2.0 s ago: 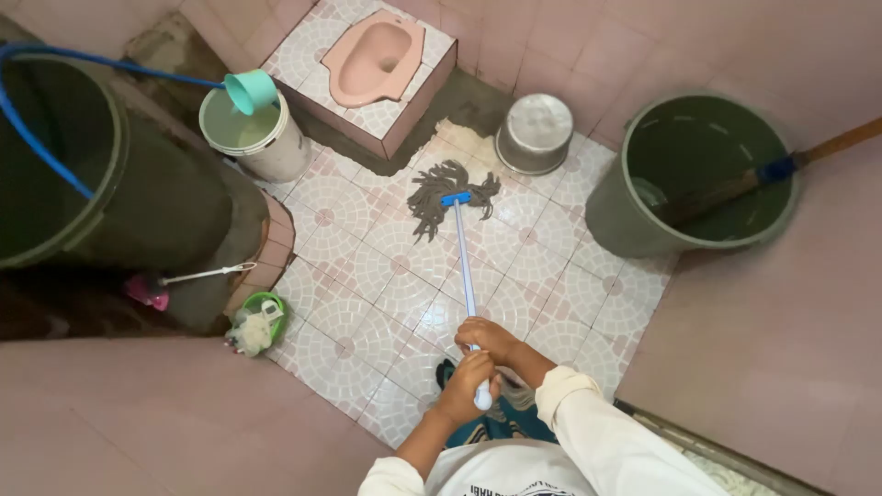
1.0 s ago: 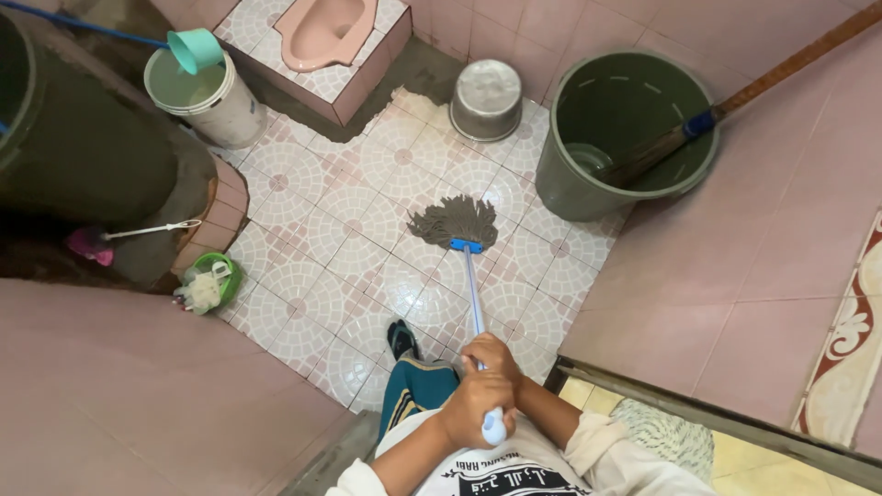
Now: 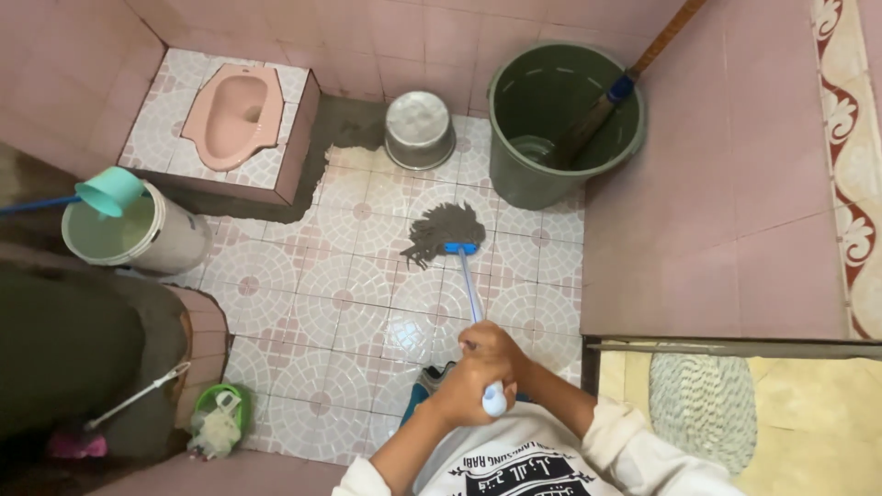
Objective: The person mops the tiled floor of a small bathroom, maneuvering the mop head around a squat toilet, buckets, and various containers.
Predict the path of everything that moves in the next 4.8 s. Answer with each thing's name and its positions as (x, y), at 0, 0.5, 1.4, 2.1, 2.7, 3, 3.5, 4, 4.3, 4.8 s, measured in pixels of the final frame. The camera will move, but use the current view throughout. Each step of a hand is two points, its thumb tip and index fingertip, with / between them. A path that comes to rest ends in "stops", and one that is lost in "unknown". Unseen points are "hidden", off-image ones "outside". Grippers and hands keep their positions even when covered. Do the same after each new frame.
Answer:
string mop with pale blue handle: (467, 280) (470, 241) (484, 159) (467, 198) (484, 129) (484, 142) (476, 227) (494, 226) (508, 196) (510, 193)
left hand: (509, 390)/(503, 389) (496, 366)/(488, 362) (505, 256)/(501, 252) (468, 302)/(461, 305) (497, 196)/(492, 199) (500, 222)/(496, 222) (473, 321)/(468, 323) (493, 335)/(493, 334) (512, 302)/(509, 299) (522, 289)/(509, 289)
right hand: (465, 358)/(466, 350) (455, 326)/(459, 325) (468, 238)/(468, 236) (438, 290)/(439, 282) (465, 203)/(465, 198) (465, 221)/(464, 217) (440, 311)/(439, 303) (462, 304)/(464, 302) (479, 273)/(479, 268) (479, 274)/(482, 265)

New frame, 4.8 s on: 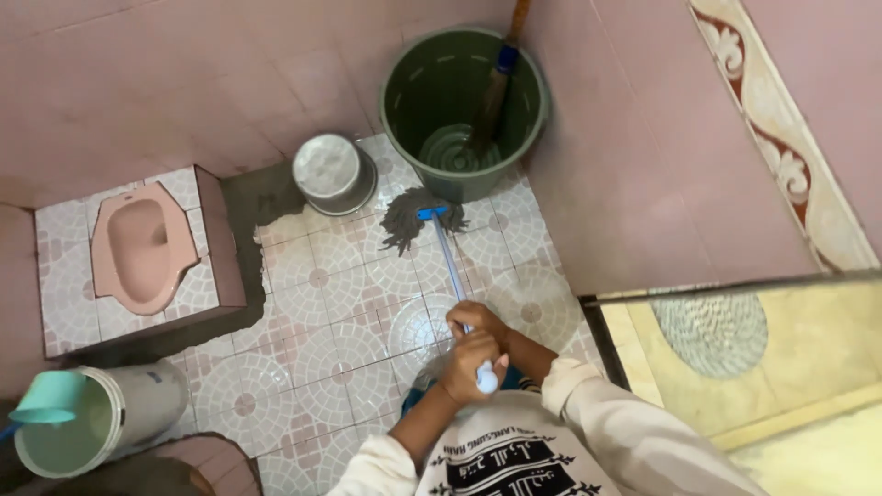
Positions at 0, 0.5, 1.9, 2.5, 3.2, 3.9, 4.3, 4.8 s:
string mop with pale blue handle: (446, 251) (432, 354) (470, 377) (451, 399) (515, 252) (510, 183) (495, 187) (471, 289)
left hand: (502, 356)/(490, 363) (419, 490)/(403, 494) outside outside (487, 400)/(483, 397) (491, 242)/(485, 245) (430, 263)/(424, 267) (434, 408)/(419, 403)
right hand: (454, 336)/(452, 328) (391, 414)/(395, 415) (434, 425)/(433, 422) (409, 454)/(410, 456) (468, 346)/(469, 338) (470, 220)/(472, 220) (421, 245)/(425, 238) (425, 346)/(430, 336)

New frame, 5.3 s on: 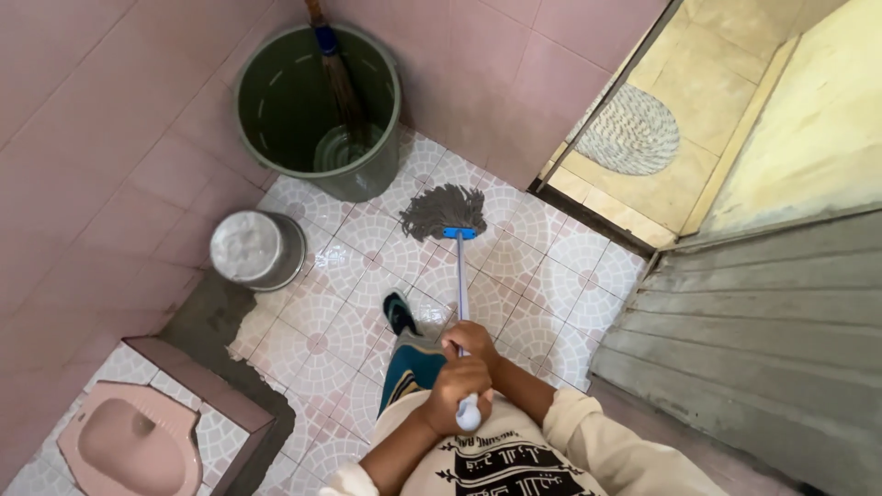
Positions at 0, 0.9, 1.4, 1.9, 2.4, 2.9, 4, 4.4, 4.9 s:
string mop with pale blue handle: (462, 270) (449, 165) (453, 242) (469, 271) (466, 212) (491, 246) (466, 236) (452, 249) (460, 301)
left hand: (486, 392)/(478, 395) (456, 245)/(451, 246) (480, 353)/(466, 356) (471, 380)/(466, 380) (460, 332)/(448, 331) (466, 347)/(477, 308) (422, 324)/(420, 329) (390, 335)/(387, 326) (376, 390)/(373, 372)
right hand: (441, 337)/(445, 337) (436, 226)/(433, 221) (444, 302)/(442, 298) (441, 323)/(443, 323) (439, 290)/(438, 283) (458, 311)/(458, 302) (433, 279)/(432, 282) (418, 283)/(418, 286) (422, 329)/(417, 335)

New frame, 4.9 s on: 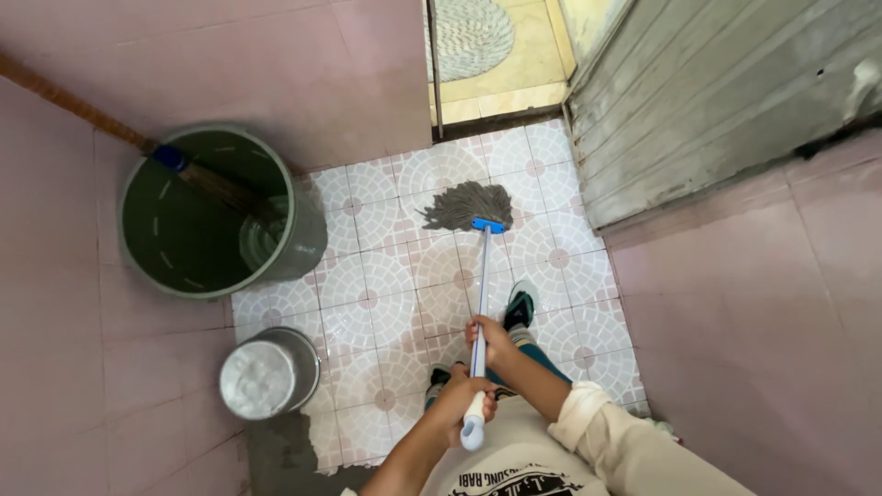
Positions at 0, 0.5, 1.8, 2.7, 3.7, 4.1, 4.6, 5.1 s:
string mop with pale blue handle: (484, 267) (519, 194) (534, 162) (552, 83) (558, 118) (548, 141) (546, 167) (592, 117)
left hand: (492, 386)/(476, 376) (532, 278)/(524, 278) (522, 221)/(520, 225) (519, 115)/(511, 115) (530, 146)/(526, 158) (570, 227)/(594, 199) (555, 225)/(591, 215) (597, 180)/(618, 152)
right hand: (472, 315)/(473, 323) (509, 232)/(511, 239) (506, 202)/(511, 213) (514, 118)/(516, 126) (540, 172)/(536, 174) (547, 221)/(537, 214) (532, 235)/(528, 231) (578, 193)/(563, 188)

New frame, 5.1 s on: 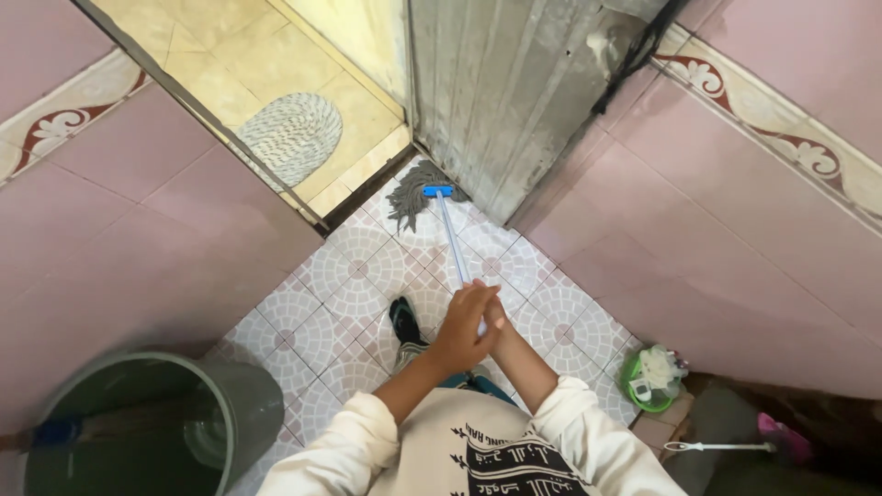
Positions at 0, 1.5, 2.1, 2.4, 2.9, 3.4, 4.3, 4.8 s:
string mop with pale blue handle: (451, 234) (431, 238) (443, 287) (439, 317) (407, 266) (381, 250) (421, 207) (412, 216)
left hand: (497, 323)/(497, 289) (460, 328)/(459, 323) (483, 439)/(476, 413) (486, 482)/(473, 458) (407, 436)/(409, 411) (337, 362)/(345, 346) (380, 310)/(389, 299) (387, 295)/(393, 290)
right hand: (482, 284)/(467, 282) (429, 287)/(432, 283) (430, 359)/(434, 364) (435, 385)/(436, 379) (398, 362)/(393, 352) (341, 326)/(344, 309) (384, 280)/(384, 266) (388, 269)/(388, 258)

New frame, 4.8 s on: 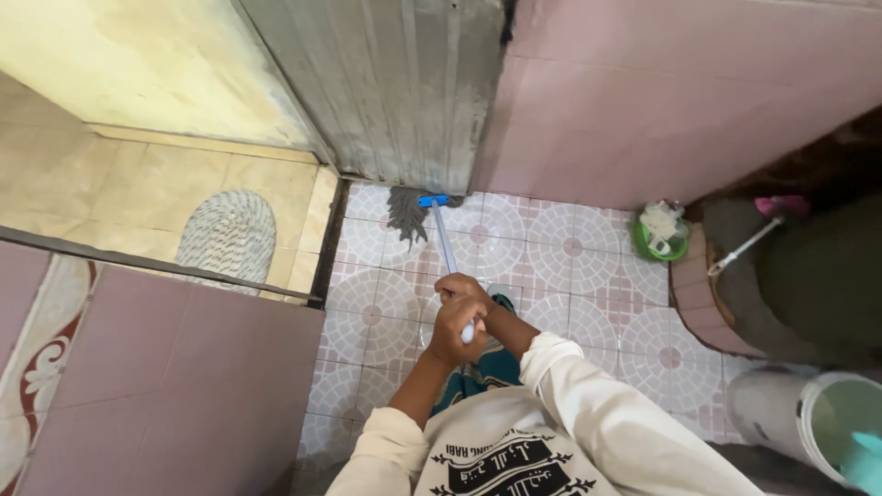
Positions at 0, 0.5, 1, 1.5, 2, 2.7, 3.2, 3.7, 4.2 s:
string mop with pale blue handle: (445, 240) (481, 306) (509, 278) (526, 223) (518, 269) (482, 289) (507, 249) (464, 304) (454, 312)
left hand: (479, 322)/(482, 314) (504, 420)/(509, 413) (521, 388)/(525, 374) (539, 312)/(545, 302) (530, 400)/(530, 390) (468, 458)/(471, 450) (486, 406)/(489, 396) (434, 466)/(433, 462) (399, 468)/(400, 462)
right hand: (444, 299)/(439, 290) (470, 361)/(467, 351) (485, 337)/(487, 327) (505, 282)/(503, 273) (491, 351)/(487, 330) (450, 367)/(463, 374) (468, 326)/(479, 334) (418, 372)/(437, 383) (409, 373)/(419, 383)

